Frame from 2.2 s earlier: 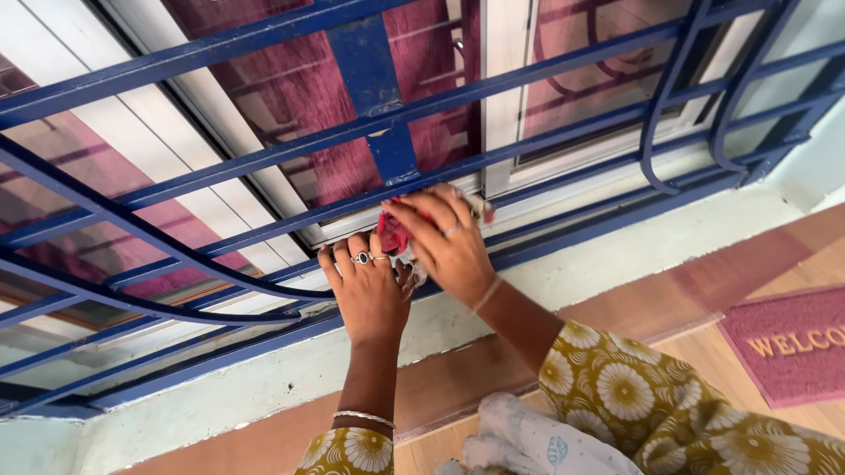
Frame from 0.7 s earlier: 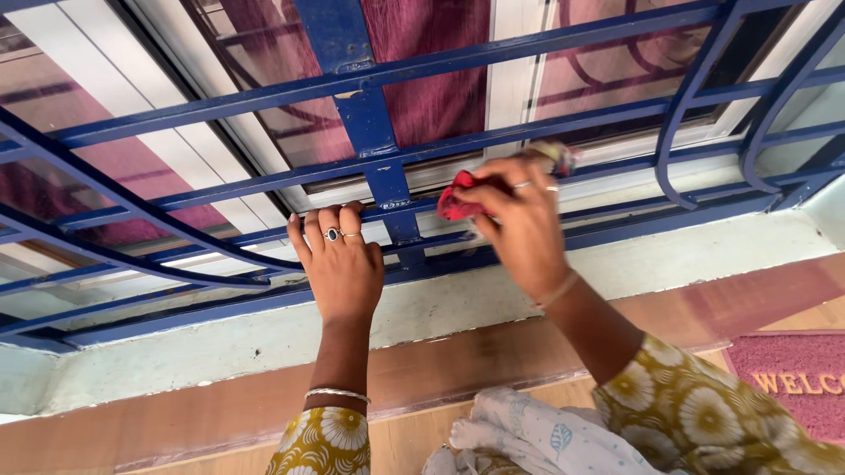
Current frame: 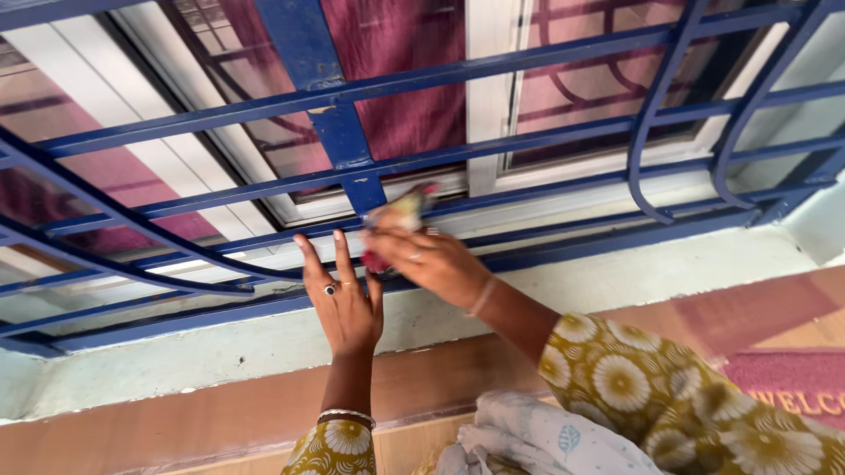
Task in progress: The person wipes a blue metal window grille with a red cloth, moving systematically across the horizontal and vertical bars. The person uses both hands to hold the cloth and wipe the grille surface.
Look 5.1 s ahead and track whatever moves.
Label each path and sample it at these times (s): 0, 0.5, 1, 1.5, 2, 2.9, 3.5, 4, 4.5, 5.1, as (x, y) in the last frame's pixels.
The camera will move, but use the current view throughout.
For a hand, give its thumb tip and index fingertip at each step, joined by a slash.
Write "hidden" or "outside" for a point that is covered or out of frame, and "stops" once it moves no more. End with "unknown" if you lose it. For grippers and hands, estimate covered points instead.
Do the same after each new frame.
red patterned cloth: (393, 231) (398, 253) (381, 250) (400, 259) (392, 269) (424, 240) (409, 242) (404, 230) (398, 242) (431, 204)
left hand: (369, 271)/(338, 231) (373, 289)/(348, 241) (377, 291)/(350, 244) (377, 290)/(350, 242) (375, 287)/(350, 243) (380, 291)/(351, 245) (381, 288)/(355, 242) (406, 241)/(385, 194) (399, 243)/(384, 193) (401, 228)/(382, 186)
right hand: (393, 257)/(368, 236) (400, 263)/(386, 242) (399, 269)/(376, 249) (404, 268)/(395, 250) (405, 266)/(394, 256) (431, 248)/(425, 226) (404, 254)/(413, 249) (406, 227)/(396, 194) (407, 235)/(408, 223) (406, 247)/(403, 233)

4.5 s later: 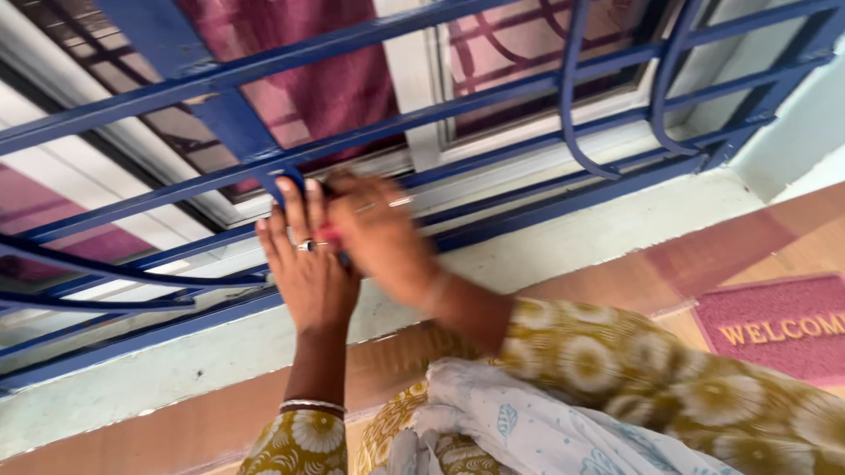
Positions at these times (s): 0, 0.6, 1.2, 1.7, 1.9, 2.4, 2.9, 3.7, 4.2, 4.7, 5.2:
red patterned cloth: (331, 232) (365, 188) (451, 174) (550, 163) (561, 115) (568, 114) (570, 133) (566, 160) (592, 141) (600, 79) outside
left hand: (338, 233)/(310, 181) (337, 216)/(306, 174) (455, 196)/(429, 148) (454, 198)/(440, 151) (491, 171)/(467, 122) (513, 181)/(500, 159) (515, 177)/(497, 164) (507, 178)/(501, 149) (538, 179)/(540, 131) (577, 132)/(617, 35) (687, 66)/outside
right hand: (341, 224)/(339, 211) (344, 236)/(339, 221) (460, 179)/(454, 155) (556, 195)/(550, 149) (555, 137)/(592, 81) (581, 139)/(605, 79) (591, 155)/(598, 82) (569, 168)/(573, 119) (609, 156)/(620, 123) (610, 122)/(610, 71) (722, 22)/outside

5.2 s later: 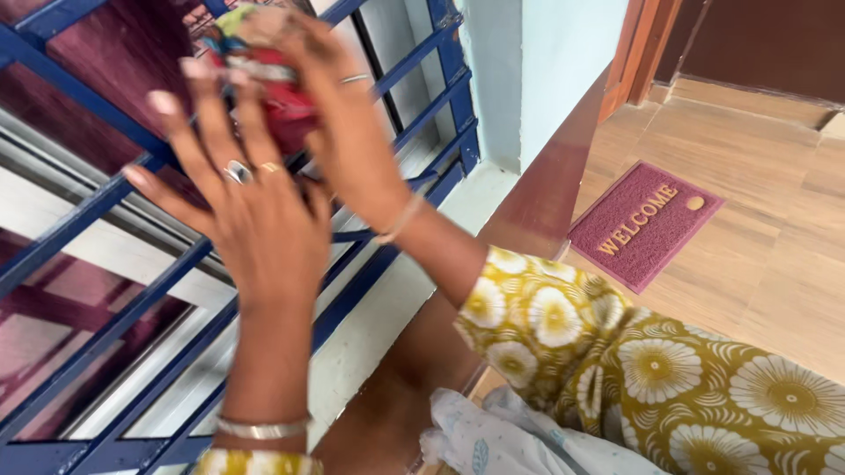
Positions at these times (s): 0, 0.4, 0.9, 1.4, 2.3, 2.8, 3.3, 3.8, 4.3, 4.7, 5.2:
red patterned cloth: (269, 82) (287, 146) (234, 52) (333, 158) (389, 199) (349, 142) (347, 122) (394, 106) (441, 89) (427, 32) (427, 26)
left hand: (319, 171)/(243, 97) (300, 185)/(205, 104) (299, 167)/(201, 97) (328, 208)/(270, 132) (328, 223)/(286, 145) (328, 220)/(291, 146) (354, 199)/(304, 156) (412, 129)/(386, 43) (396, 126)/(376, 56) stops
right hand: (324, 128)/(298, 55) (314, 171)/(297, 132) (259, 96)/(247, 25) (341, 181)/(342, 169) (403, 211)/(397, 190) (379, 145)/(349, 109) (381, 139)/(362, 99) (386, 118)/(377, 73) (460, 88)/(440, 28) (441, 48)/(429, 2) (449, 50)/(434, 1)

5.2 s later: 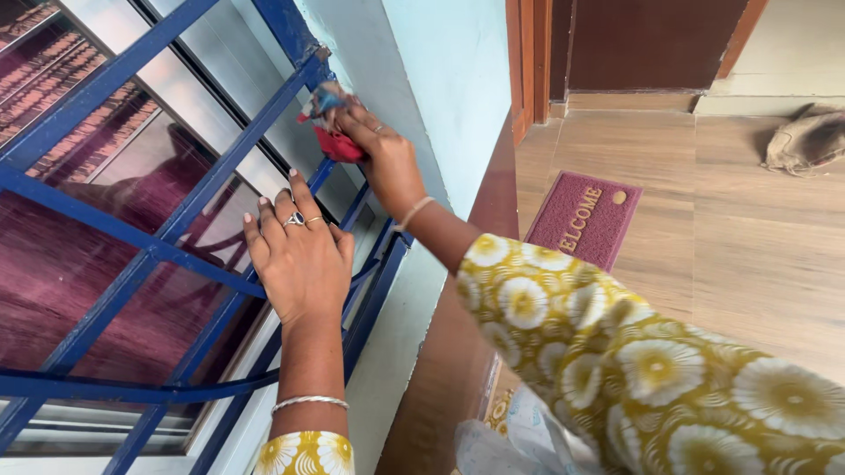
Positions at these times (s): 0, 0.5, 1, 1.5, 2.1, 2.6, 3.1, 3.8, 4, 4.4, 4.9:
red patterned cloth: (335, 128) (345, 132) (355, 160) (218, 234) (37, 408) outside outside hidden hidden hidden hidden
left hand: (328, 226)/(290, 176) (331, 230)/(292, 179) (345, 232)/(293, 175) (189, 294)/(125, 268) (83, 433)/outside outside unknown
right hand: (362, 143)/(335, 106) (381, 146)/(353, 112) (382, 165)/(355, 133) (234, 255)/(201, 213) (76, 375)/outside outside unknown

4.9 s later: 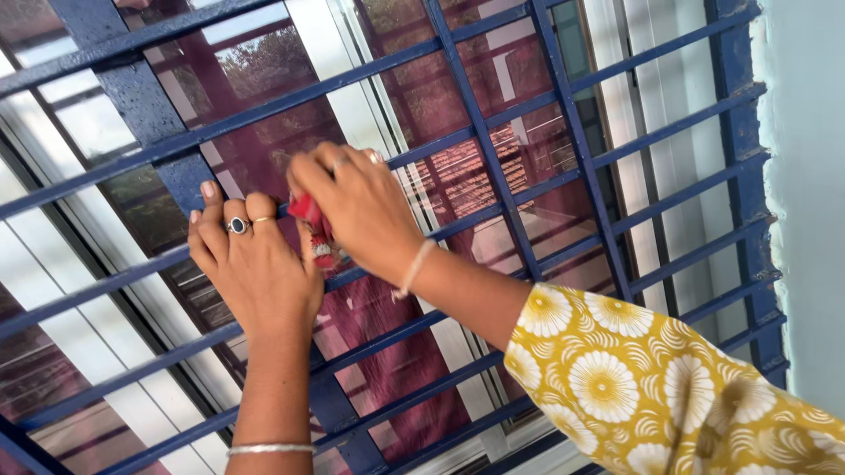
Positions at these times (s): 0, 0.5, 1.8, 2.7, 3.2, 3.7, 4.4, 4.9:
red patterned cloth: (314, 227) (359, 184) (292, 174) outside outside outside (203, 56) (222, 100)
left hand: (304, 221)/(270, 210) (326, 206)/(291, 189) (311, 152)/(285, 136) outside outside outside (243, 49)/(223, 56) (330, 82)/(314, 82)
right hand: (306, 194)/(307, 184) (376, 182)/(375, 151) (399, 167)/(397, 139) outside outside outside (316, 41)/outside (357, 98)/(364, 73)

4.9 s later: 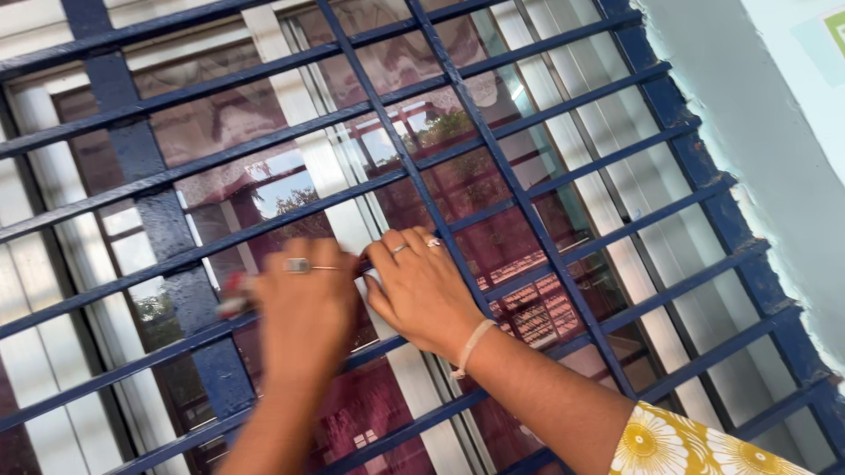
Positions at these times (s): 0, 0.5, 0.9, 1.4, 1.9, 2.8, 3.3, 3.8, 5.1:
red patterned cloth: (257, 288) (290, 281) (262, 280) hidden hidden (254, 295) (328, 326) (294, 362) (191, 356)
left hand: (348, 266)/(337, 265) (370, 267)/(353, 261) (337, 270)/(326, 267) (320, 246)/(305, 252) (264, 273)/(241, 261) (338, 267)/(322, 269) (350, 331)/(329, 324) (348, 365)/(330, 358) (192, 382)/(185, 373)
right hand: (370, 280)/(377, 259) (368, 270)/(372, 255) (360, 274)/(372, 261) (364, 283)/(371, 258) (358, 288)/(370, 263) (374, 278)/(373, 259) (359, 378)/(350, 335) (355, 374)/(353, 352) (352, 395)/(348, 357)

